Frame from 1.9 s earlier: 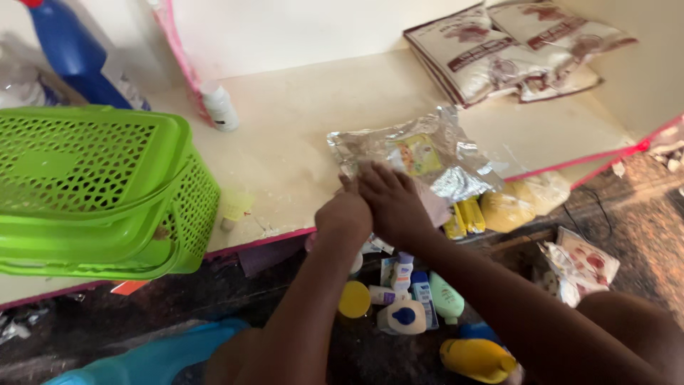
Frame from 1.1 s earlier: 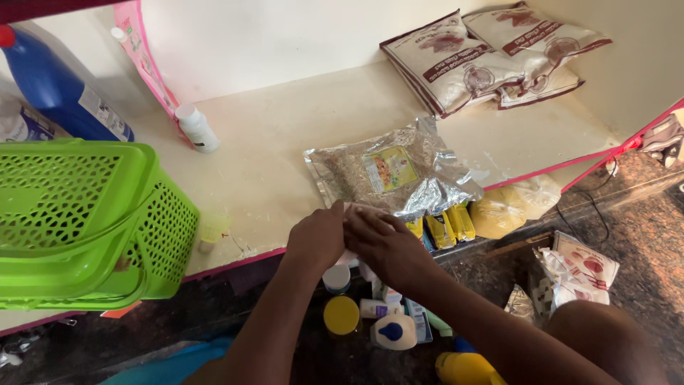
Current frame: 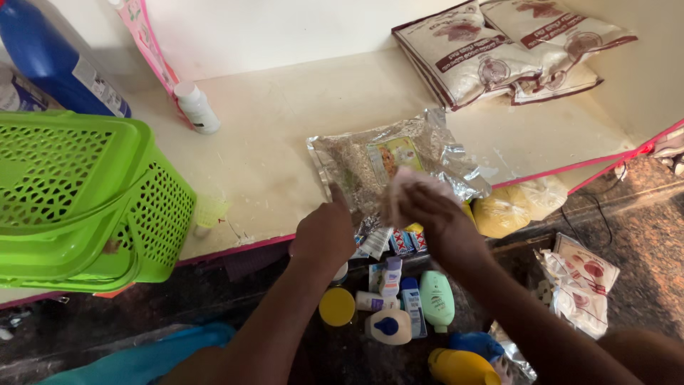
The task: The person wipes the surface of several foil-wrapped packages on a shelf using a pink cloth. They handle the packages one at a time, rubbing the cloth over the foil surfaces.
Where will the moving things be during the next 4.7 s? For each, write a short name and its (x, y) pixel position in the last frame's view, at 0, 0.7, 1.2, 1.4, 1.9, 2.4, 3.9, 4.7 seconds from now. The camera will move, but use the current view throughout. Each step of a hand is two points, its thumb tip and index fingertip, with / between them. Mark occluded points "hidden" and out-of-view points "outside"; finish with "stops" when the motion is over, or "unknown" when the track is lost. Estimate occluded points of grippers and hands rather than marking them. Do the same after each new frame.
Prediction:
pink cloth: (411, 190) (369, 206) (404, 195) (431, 188) (448, 182) (359, 208) (373, 204) (383, 205)
left hand: (339, 233)/(327, 184) (349, 230)/(346, 223) (348, 234)/(341, 226) (348, 231)/(343, 224) (356, 237)/(342, 222) (338, 226)/(338, 217) (342, 227)/(341, 228) (348, 234)/(339, 228)
right hand: (423, 218)/(400, 202) (366, 241)/(363, 221) (406, 217)/(402, 202) (433, 204)/(433, 194) (450, 190)/(444, 181) (361, 244)/(352, 223) (379, 232)/(373, 204) (384, 230)/(382, 208)

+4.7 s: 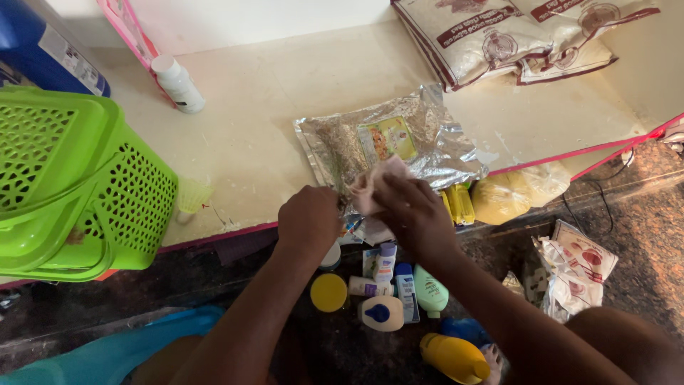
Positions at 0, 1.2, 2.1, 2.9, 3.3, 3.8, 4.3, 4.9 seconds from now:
pink cloth: (374, 190) (381, 193) (358, 154) (359, 167) (369, 141) (379, 152) (379, 148) (380, 139)
large foil packet with yellow label: (387, 143) (388, 144) (394, 143) (405, 147) (402, 145) (400, 146) stops
left hand: (338, 220)/(329, 213) (339, 223)/(331, 212) (341, 265)/(323, 238) (347, 240)/(337, 219) (338, 230)/(340, 223) (366, 260)/(349, 230) (374, 263)/(371, 229) (390, 255)/(400, 225)
right hand: (375, 216)/(373, 194) (379, 206)/(379, 193) (312, 161)/(316, 128) (334, 143)/(339, 129) (339, 127)/(353, 102) (345, 148)/(360, 117) (352, 136)/(365, 117) (350, 149)/(367, 120)

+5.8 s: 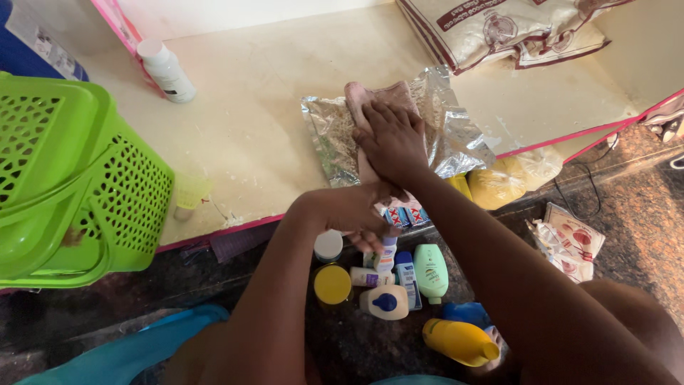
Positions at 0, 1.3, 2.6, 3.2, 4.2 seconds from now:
pink cloth: (382, 126) (381, 131) (379, 135) (394, 123) (423, 116)
left hand: (399, 232)/(403, 199) (431, 210)/(418, 206) (354, 159)/(344, 125) (350, 167)/(334, 129) (350, 164)/(330, 129)
right hand: (357, 134)/(369, 105) (351, 139)/(369, 104) (356, 138)/(356, 101) (363, 111)/(371, 84) (406, 84)/(408, 60)

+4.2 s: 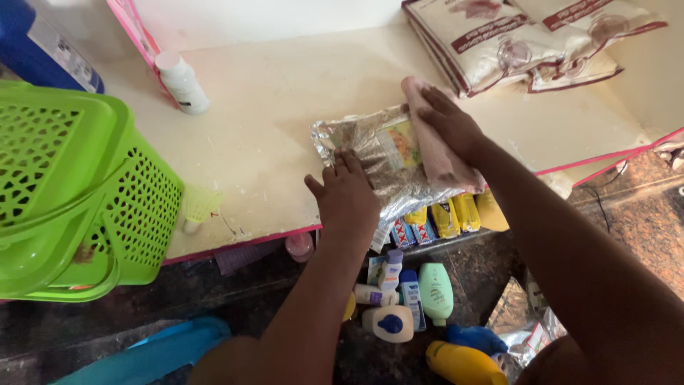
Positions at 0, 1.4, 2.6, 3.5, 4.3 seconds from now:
pink cloth: (436, 139) (450, 165) (415, 162) (389, 166) (393, 170)
left hand: (362, 186)/(342, 150) (366, 192)/(344, 146) (379, 225)/(354, 183) stops
right hand: (421, 108)/(422, 83) (450, 158)/(453, 127) (410, 165)/(408, 133) (384, 204)/(382, 162) (388, 198)/(395, 154)

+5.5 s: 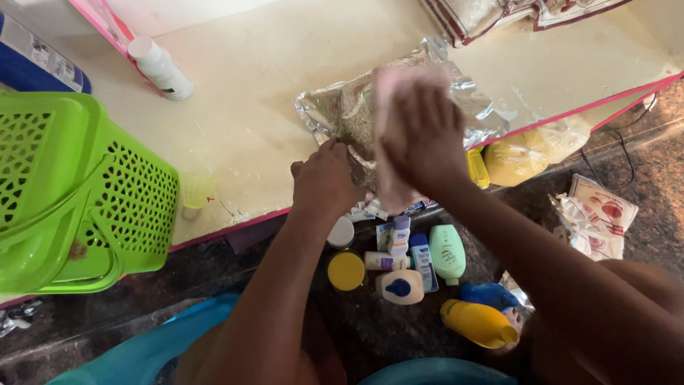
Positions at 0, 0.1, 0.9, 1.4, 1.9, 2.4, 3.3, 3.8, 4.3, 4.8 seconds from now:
pink cloth: (406, 123) (369, 142) (397, 111) (360, 129) (354, 127) (356, 117) (424, 121) (410, 195) (307, 147) (300, 160)
large foil packet with yellow label: (395, 112) (395, 112) (395, 112) (395, 112) (395, 112) (395, 112) (395, 112) (395, 112) (400, 119) (404, 125)
left hand: (365, 199)/(343, 159) (359, 195)/(344, 157) (369, 193)/(345, 160) (350, 177)/(325, 140) (344, 179)/(321, 122) (336, 176)/(312, 122) (363, 198)/(325, 126) (377, 164)/(357, 165) (318, 143)/(297, 127) (313, 143)/(286, 137)
right hand: (385, 141)/(403, 99) (365, 173)/(371, 133) (368, 133)/(376, 89) (349, 175)/(336, 138) (334, 167)/(324, 130) (329, 146)/(322, 108) (412, 119)/(430, 86) (422, 177)/(436, 141) (425, 149)/(418, 171) (431, 144)/(430, 149)

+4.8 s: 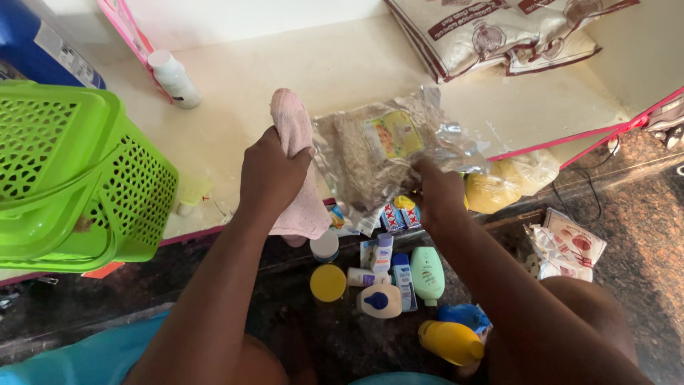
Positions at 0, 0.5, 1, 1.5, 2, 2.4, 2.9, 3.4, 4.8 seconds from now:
pink cloth: (297, 166) (297, 171) (309, 179) (321, 180) (334, 172) (336, 178) (351, 180) (344, 184) (401, 149)
large foil packet with yellow label: (393, 143) (414, 158) (517, 74) outside outside (550, 16) stops
small foil packet with dark contents: (547, 246) (547, 246) (547, 246) (547, 246) (547, 246) (547, 246) (547, 246) (544, 261) (337, 132)
left hand: (310, 151)/(285, 144) (311, 152)/(289, 146) (322, 162)/(302, 157) (336, 167)/(316, 157) (347, 164)/(328, 154) (352, 172)/(331, 160) (370, 176)/(350, 158) (368, 171)/(342, 158) (404, 128)/(407, 115)
right hand: (417, 161)/(416, 166) (442, 158)/(445, 163) (557, 96)/(549, 83) (522, 36)/outside (505, 16)/outside (498, 55)/(507, 30) (548, 188)/(567, 189) (560, 285)/(560, 285) (386, 189)/(411, 134)

